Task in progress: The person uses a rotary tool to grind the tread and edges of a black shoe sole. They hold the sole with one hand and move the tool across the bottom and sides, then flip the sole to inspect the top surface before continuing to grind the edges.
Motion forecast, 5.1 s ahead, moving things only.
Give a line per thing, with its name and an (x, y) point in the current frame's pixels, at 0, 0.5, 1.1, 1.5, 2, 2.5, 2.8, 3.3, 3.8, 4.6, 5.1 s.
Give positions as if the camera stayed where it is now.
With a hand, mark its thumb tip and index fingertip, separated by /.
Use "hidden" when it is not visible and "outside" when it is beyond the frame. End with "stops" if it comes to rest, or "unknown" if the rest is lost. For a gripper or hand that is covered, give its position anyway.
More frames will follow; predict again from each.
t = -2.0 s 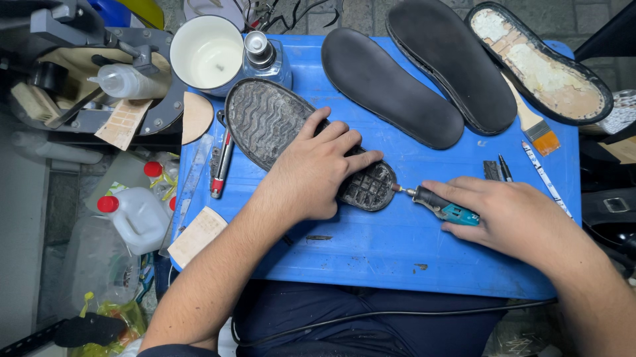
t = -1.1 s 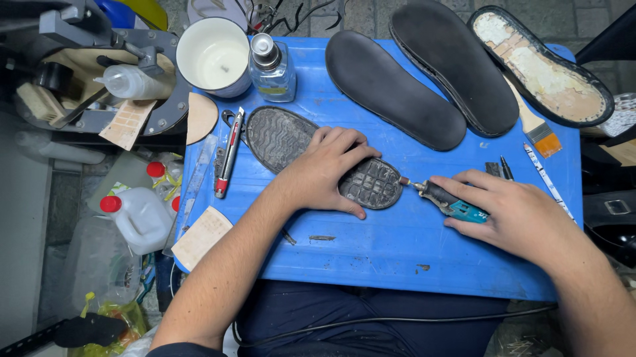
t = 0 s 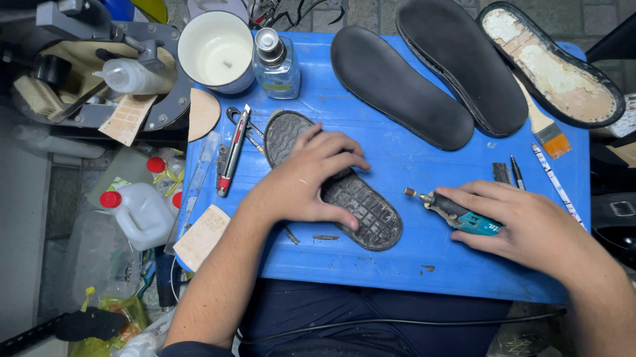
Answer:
black treaded shoe sole: (330, 180) (328, 185) (318, 193) (318, 193) (329, 187) (334, 187) (333, 190) (328, 191) (339, 193) (286, 178) (315, 187)
teal rotary tool: (478, 223) (482, 223) (427, 207) (424, 213) (408, 217) (406, 217) (408, 221) (406, 220) (414, 221) (403, 211) (386, 203)
left hand: (352, 231)/(362, 170) (321, 179)/(329, 162) (425, 294)/(393, 248) (289, 169)/(279, 159) (287, 122)/(281, 122) (277, 117)/(274, 118) (268, 115)/(260, 111) (282, 123)/(276, 108) (317, 162)/(277, 134) (292, 98)/(315, 133) (296, 102)/(307, 116)
right hand: (450, 241)/(433, 190) (462, 231)/(465, 176) (458, 169)/(432, 151) (451, 176)/(429, 152) (419, 182)/(404, 155) (416, 183)/(400, 157) (415, 184)/(398, 159) (415, 185)/(398, 159) (422, 181)/(402, 160) (390, 209)/(416, 147) (403, 143)/(412, 99)

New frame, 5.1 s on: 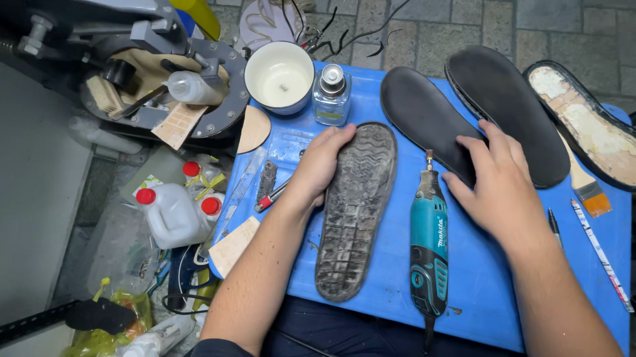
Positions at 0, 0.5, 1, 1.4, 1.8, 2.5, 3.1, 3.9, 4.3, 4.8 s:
black treaded shoe sole: (356, 208) (361, 195) (341, 216) (318, 216) (322, 223) (321, 221) (405, 167) (440, 165) (441, 172) (446, 175)
smooth black insole: (435, 124) (427, 151) (361, 191) (348, 198) (349, 208) (342, 197) (404, 187) (433, 190) stops
left hand: (350, 127)/(357, 141) (327, 123)/(365, 135) (308, 125)/(353, 97) (305, 142)/(341, 104) (331, 197)/(341, 115) (297, 183)/(318, 105) (334, 184)/(339, 130) (396, 175)/(383, 130) (478, 199)/(481, 161) (477, 200)/(482, 164)
right hand: (447, 179)/(462, 140) (433, 213)/(441, 153) (375, 262)/(382, 195) (351, 272)/(362, 206) (350, 283)/(358, 217) (345, 280)/(371, 200) (483, 215)/(501, 191) (498, 198)/(512, 182) (489, 200)/(502, 182) (486, 204)/(497, 189)

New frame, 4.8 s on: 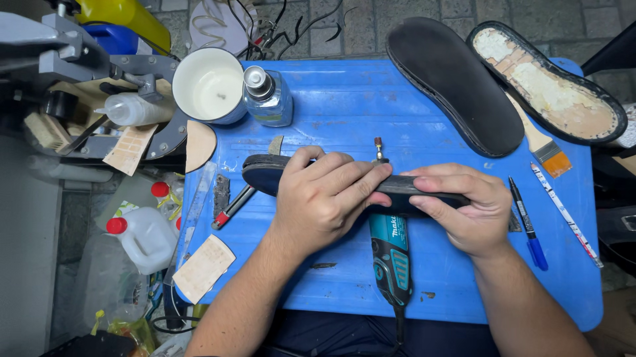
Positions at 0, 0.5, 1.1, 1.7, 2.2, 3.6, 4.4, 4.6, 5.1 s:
black treaded shoe sole: (368, 177) (355, 174) (347, 171) (354, 169) (371, 211) (371, 212) (373, 215) (374, 208) (384, 194)
smooth black insole: (360, 190) (352, 188) (347, 189) (359, 183) (364, 189) (368, 194) (370, 193) (359, 184) (337, 160)
left hand: (391, 203)/(388, 165) (368, 193)/(397, 170) (370, 196)/(390, 169) (367, 249)/(386, 149) (364, 242)/(388, 170) (347, 245)/(400, 187) (355, 243)/(388, 184) (338, 229)/(368, 172) (316, 194)/(345, 139)
right hand: (415, 198)/(419, 183) (425, 197)/(422, 169) (428, 207)/(433, 151) (456, 164)/(442, 129) (416, 204)/(436, 133) (407, 210)/(419, 169) (410, 213)/(433, 132) (413, 211)/(431, 130) (435, 193)/(445, 128)

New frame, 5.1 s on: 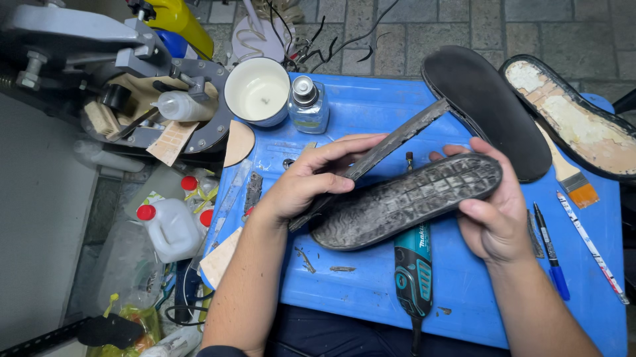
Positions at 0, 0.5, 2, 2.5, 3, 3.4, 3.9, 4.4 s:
black treaded shoe sole: (407, 201) (533, 165) (473, 133) (430, 143) (424, 151) stops
teal rotary tool: (412, 250) (412, 250) (412, 250) (412, 250) (418, 231) (458, 204) (457, 206) (464, 209)
smooth black insole: (370, 162) (362, 162) (349, 163) (342, 175) (319, 196) stops
left hand: (349, 191)/(380, 143) (358, 182)/(378, 137) (361, 202)/(334, 165) (341, 224)/(320, 181) (364, 260)/(352, 231) (431, 278)/(416, 231) (444, 280)/(414, 238) (324, 225)/(277, 196)
right hand: (460, 202)/(474, 143) (619, 203)/outside (507, 163)/(517, 140) (427, 185)/(433, 169) (411, 227)/(413, 181) (483, 183)/(461, 163) (476, 187)/(458, 164) (460, 193)/(459, 160)

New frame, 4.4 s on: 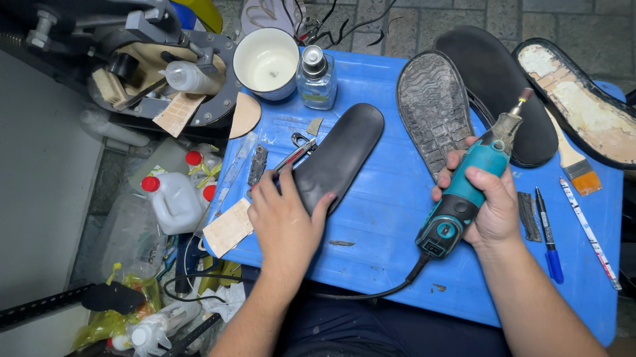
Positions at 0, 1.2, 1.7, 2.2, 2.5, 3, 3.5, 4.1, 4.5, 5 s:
teal rotary tool: (475, 183) (452, 218) (454, 226) (438, 231) (434, 236) (428, 236) (426, 242) stops
smooth black insole: (331, 167) (332, 232) (333, 239) (329, 241) stops
left hand: (332, 198)/(287, 166) (350, 114)/(363, 149) (399, 139)/(399, 170) (402, 143)/(416, 153) stops
right hand: (471, 171)/(472, 140) (452, 217)/(425, 173) (429, 240)/(426, 187) (411, 244)/(418, 190) (411, 248)/(416, 198) (405, 249)/(407, 198) (401, 256)/(400, 205) (404, 254)/(404, 202) (407, 262)/(403, 208) (402, 255)/(402, 203)

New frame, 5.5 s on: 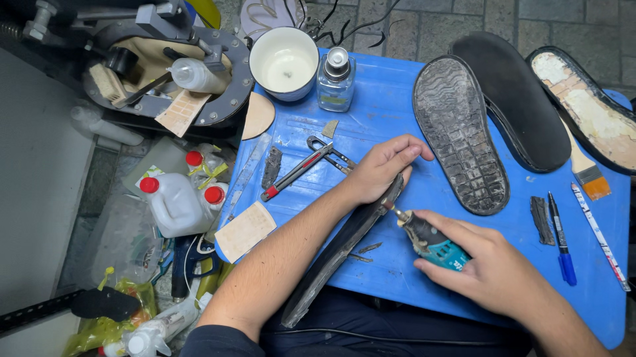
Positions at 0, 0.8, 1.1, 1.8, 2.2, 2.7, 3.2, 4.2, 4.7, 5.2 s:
teal rotary tool: (450, 255) (466, 235) (465, 232) (460, 237) (457, 242) (450, 256) (458, 248) (453, 261) (452, 265) (492, 266)
smooth black insole: (338, 248) (338, 246) (342, 246) (339, 247) (338, 247) (339, 248) (340, 247) (340, 246) (342, 247) (379, 242)
left hand: (416, 148)/(429, 159) (415, 150)/(431, 152) (417, 153)/(436, 142) (415, 157)/(435, 134) (415, 156)/(436, 137) (416, 155)/(437, 139) (416, 152)/(437, 139) (417, 150)/(439, 138) (414, 148)/(434, 138) (417, 175)/(411, 152)
right hand: (423, 268)/(418, 215) (435, 246)/(439, 194) (433, 242)/(434, 189) (428, 247)/(429, 194) (426, 253)/(427, 203) (423, 268)/(418, 217) (427, 256)/(431, 203) (426, 275)/(418, 217) (425, 278)/(421, 223) (477, 271)/(462, 219)

